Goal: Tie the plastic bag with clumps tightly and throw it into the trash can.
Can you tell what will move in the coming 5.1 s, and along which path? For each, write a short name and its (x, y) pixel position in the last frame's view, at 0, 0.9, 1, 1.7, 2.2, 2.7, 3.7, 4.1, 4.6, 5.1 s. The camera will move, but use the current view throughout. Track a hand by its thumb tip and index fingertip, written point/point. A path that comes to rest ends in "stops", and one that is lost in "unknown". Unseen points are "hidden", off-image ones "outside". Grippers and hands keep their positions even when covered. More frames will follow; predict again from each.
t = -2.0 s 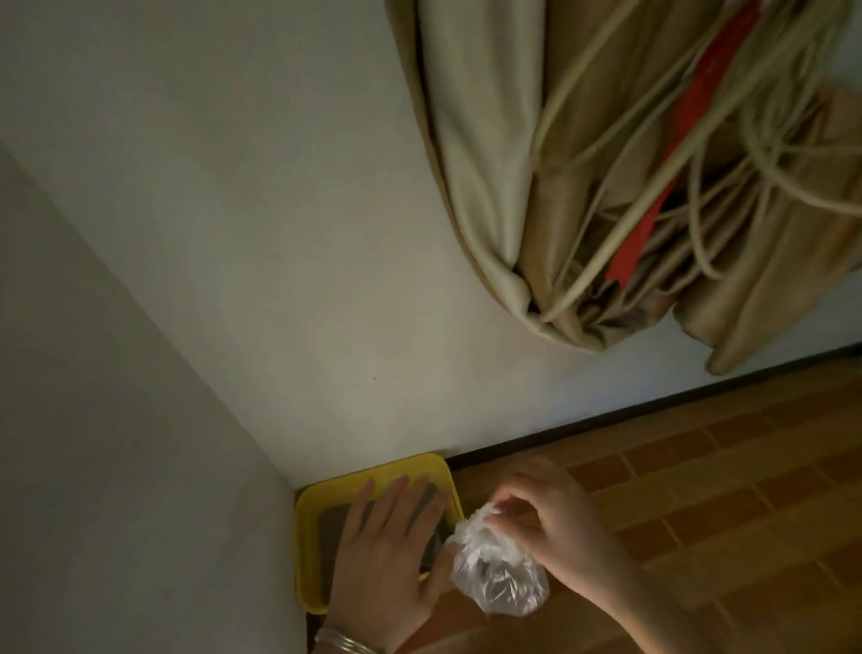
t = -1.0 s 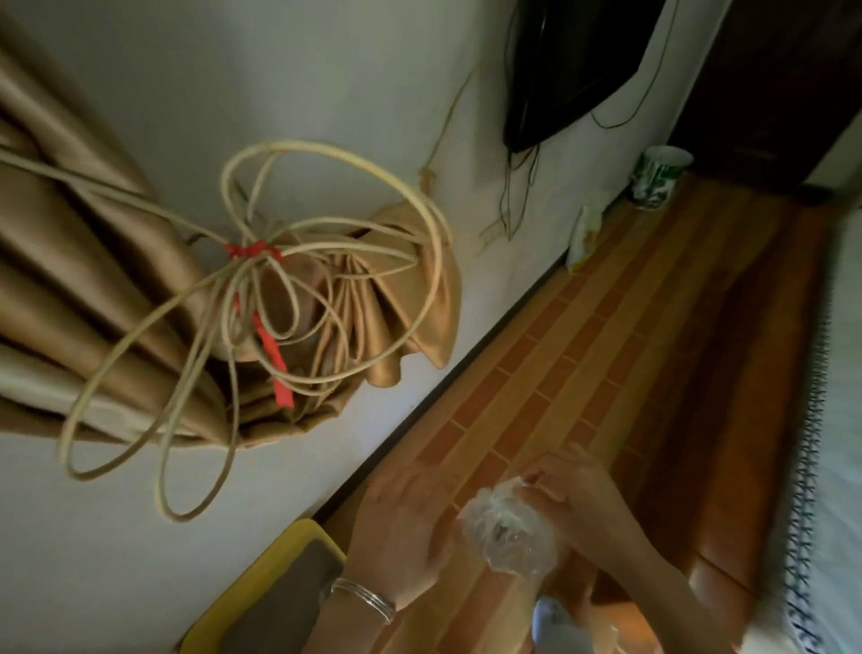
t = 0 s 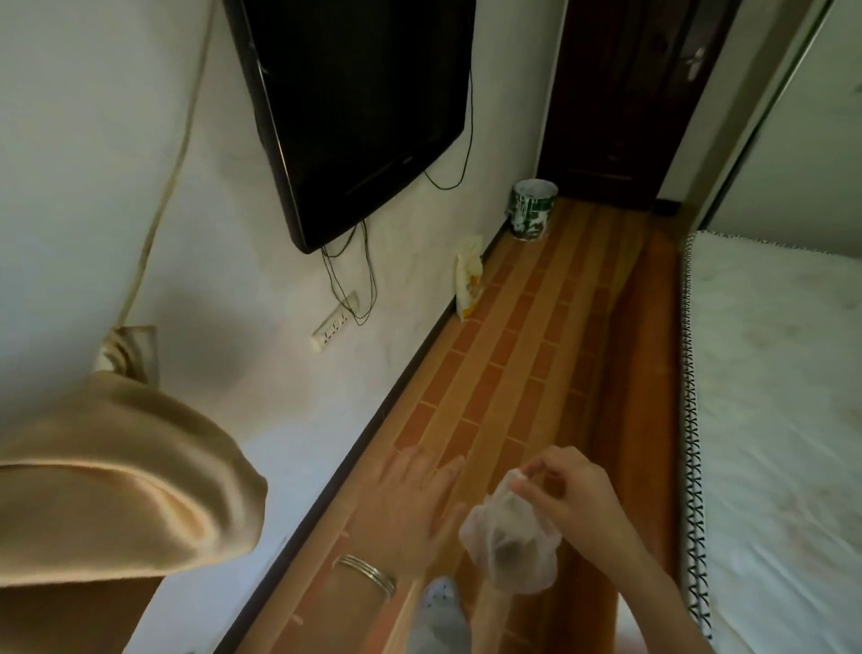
small translucent plastic bag of clumps: (510, 541) (531, 366) (536, 357) (594, 278) (586, 227) (588, 219) (592, 175) (576, 146) (570, 152) (559, 140)
left hand: (469, 500)/(468, 452) (500, 291)/(501, 280) (512, 276)/(513, 267) (574, 199)/(571, 197) (575, 160)/(573, 160) (578, 142)/(577, 143) (588, 108)/(584, 112) (575, 98)/(573, 97) (565, 95)/(561, 97) (558, 99)/(553, 102)
right hand: (507, 481)/(517, 481) (538, 267)/(542, 268) (547, 256)/(552, 256) (607, 191)/(611, 188) (598, 151)/(601, 151) (598, 136)/(600, 138) (602, 102)/(603, 104) (587, 92)/(588, 91) (576, 90)/(577, 91) (568, 89)/(569, 88)

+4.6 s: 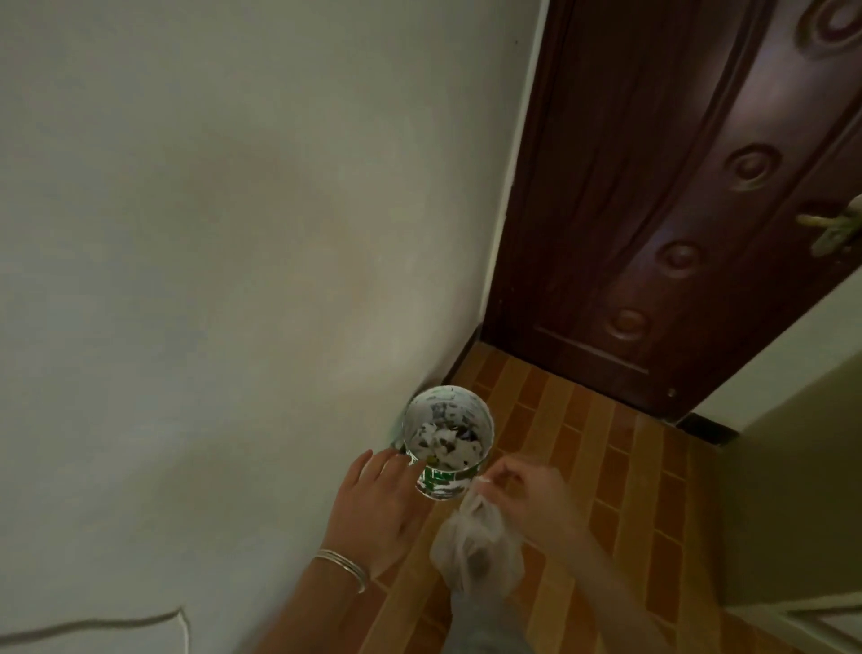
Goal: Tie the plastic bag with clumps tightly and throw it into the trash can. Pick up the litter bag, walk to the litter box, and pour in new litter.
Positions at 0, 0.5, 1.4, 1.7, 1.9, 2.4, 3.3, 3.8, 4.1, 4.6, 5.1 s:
small translucent plastic bag of clumps: (477, 547) (476, 412) (448, 421) (448, 421) (448, 421) (448, 421) hidden hidden hidden hidden hidden
left hand: (428, 502)/(426, 470) (447, 393)/(438, 379) (439, 363)/(433, 356) (431, 363)/(421, 352) (420, 374)/(406, 366) (404, 529)/(373, 520) outside outside outside outside outside
right hand: (475, 482)/(482, 482) (485, 354)/(489, 353) (473, 348)/(471, 332) (459, 362)/(456, 337) (442, 358)/(434, 341) (404, 485)/(384, 471) outside outside outside outside outside

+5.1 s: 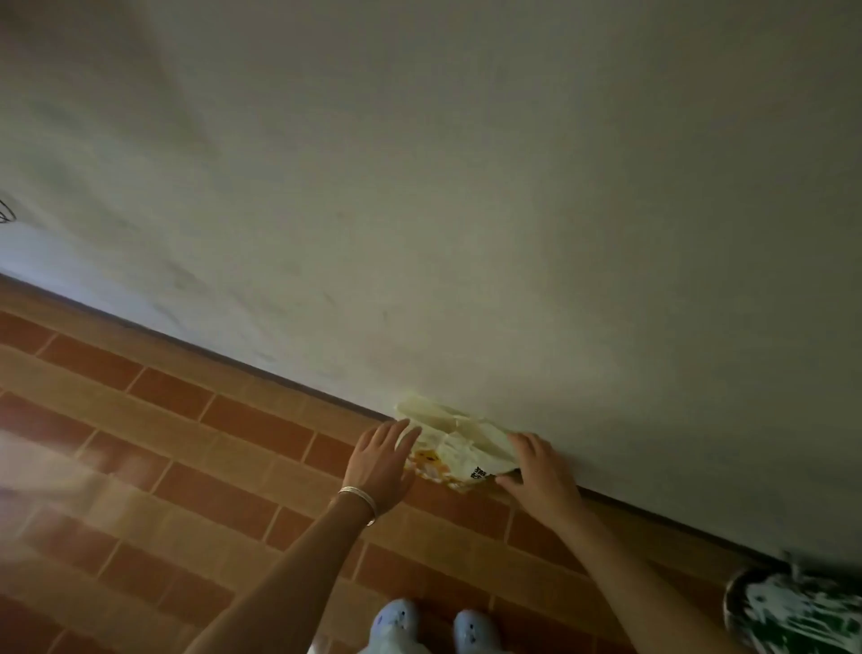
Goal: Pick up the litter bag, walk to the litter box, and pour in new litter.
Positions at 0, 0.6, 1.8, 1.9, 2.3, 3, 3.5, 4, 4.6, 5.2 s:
yellow and white cat litter bag: (455, 446) (457, 454) (506, 588) (505, 586) (463, 553) outside outside outside outside outside
left hand: (410, 486)/(417, 442) (420, 470)/(425, 425) outside/(449, 631) outside outside unknown
right hand: (493, 474)/(507, 430) (486, 449)/(485, 443) (582, 603)/(569, 596) (592, 610)/(578, 606) (563, 575)/(557, 580) unknown

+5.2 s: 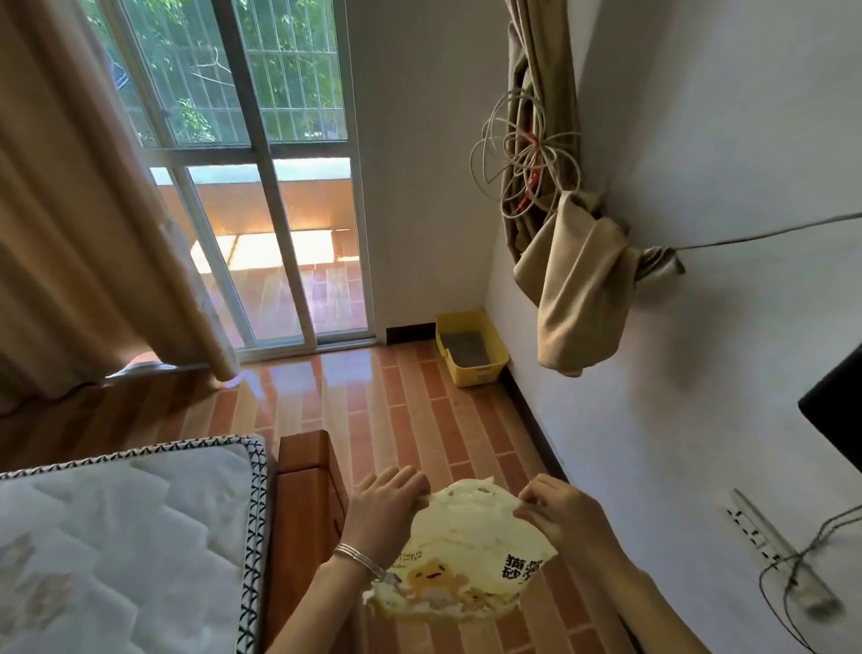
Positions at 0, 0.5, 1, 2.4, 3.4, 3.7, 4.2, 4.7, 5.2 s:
yellow and white cat litter bag: (461, 550) (434, 415) (431, 344) (394, 254) (406, 246) (405, 267) (414, 316) (425, 330) (425, 330)
left hand: (427, 512)/(426, 500) (408, 393)/(406, 377) (409, 319)/(407, 312) (381, 240)/(381, 232) (404, 228)/(407, 231) (406, 249)/(409, 251) (413, 302)/(415, 299) (436, 306)/(437, 306) (421, 319)/(425, 312)
right hand: (508, 516)/(521, 511) (467, 379)/(475, 374) (457, 323)/(464, 320) (410, 235)/(414, 235) (421, 236)/(420, 238) (418, 259)/(417, 262) (425, 312)/(425, 314) (445, 324)/(448, 323) (426, 339)/(434, 334)

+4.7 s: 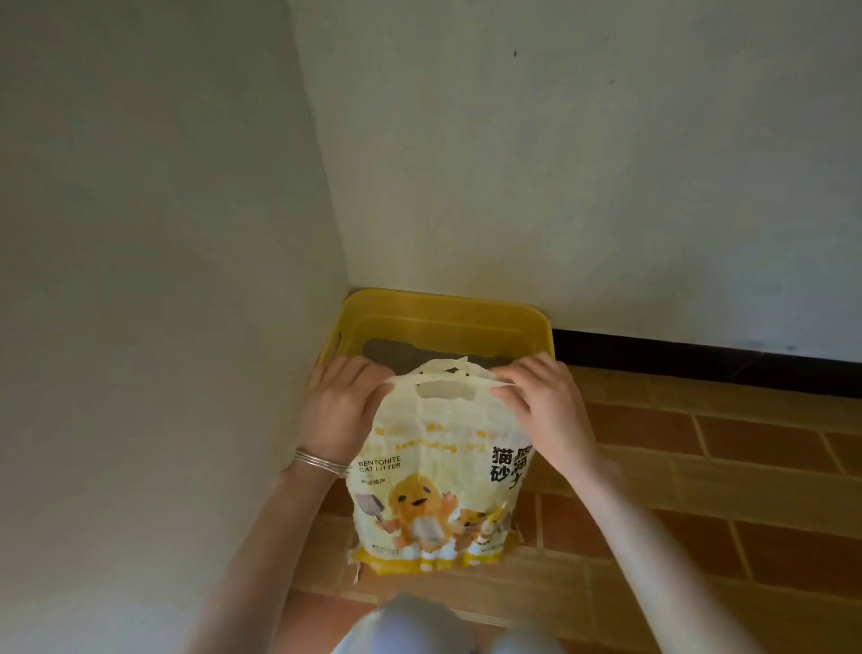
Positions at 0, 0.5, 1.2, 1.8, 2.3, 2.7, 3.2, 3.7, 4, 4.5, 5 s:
yellow and white cat litter bag: (436, 469) (434, 471) (434, 471) (428, 456) (435, 446) (419, 458) (402, 544) (403, 553) (406, 547) (406, 548) (419, 532)
left hand: (387, 380)/(387, 376) (384, 466)/(383, 436) (385, 592)/(384, 524) (411, 561)/(363, 507) (401, 561)/(363, 521) (394, 556)/(366, 515) (379, 576)/(363, 550) (375, 539)/(362, 521) (374, 515)/(366, 504) (373, 498)/(364, 501) (375, 494)/(372, 474)
right hand: (494, 388)/(495, 376) (515, 491)/(517, 450) (472, 564)/(494, 509) (461, 552)/(496, 496) (466, 562)/(493, 505) (471, 544)/(488, 507) (472, 555)/(482, 542) (470, 530)/(479, 521) (471, 517)/(474, 505) (467, 507)/(473, 496) (477, 495)/(482, 493)

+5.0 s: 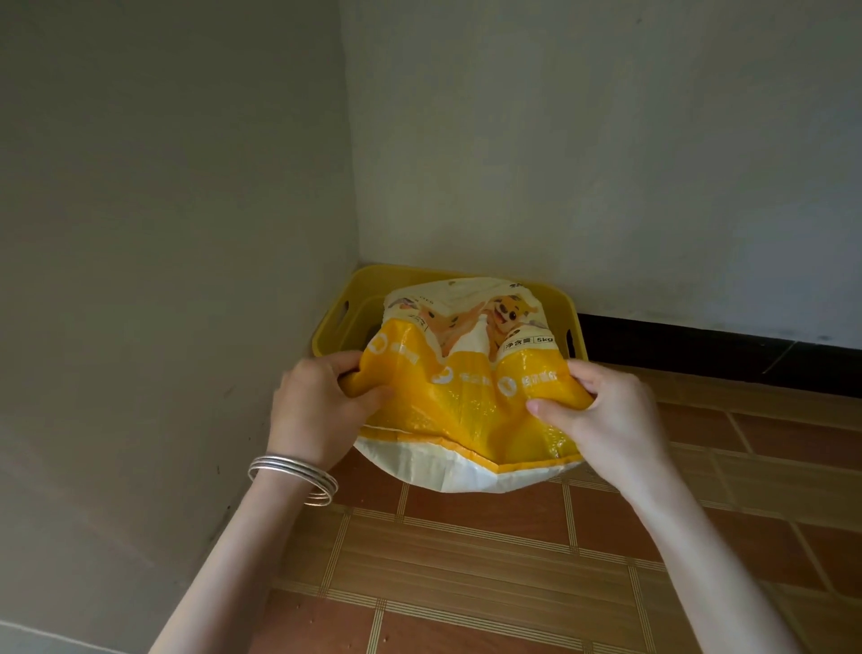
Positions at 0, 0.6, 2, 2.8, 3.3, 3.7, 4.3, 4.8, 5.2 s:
yellow and white cat litter bag: (467, 378) (486, 377) (467, 431) (464, 447) (462, 452) (464, 430) (459, 415) (453, 392) (448, 391)
left hand: (398, 386)/(393, 374) (412, 376)/(411, 370) (403, 476)/(392, 461) (418, 555)/(400, 500) (420, 364)/(400, 342) (409, 328)/(394, 312) (399, 309)/(393, 305) (368, 272)/(360, 268) (354, 263)/(345, 250)
right hand: (522, 400)/(531, 387) (547, 395)/(558, 370) (523, 506)/(537, 495) (511, 561)/(528, 520) (518, 348)/(528, 325) (508, 315)/(501, 299) (497, 303)/(494, 304) (531, 270)/(530, 269) (560, 266)/(552, 276)

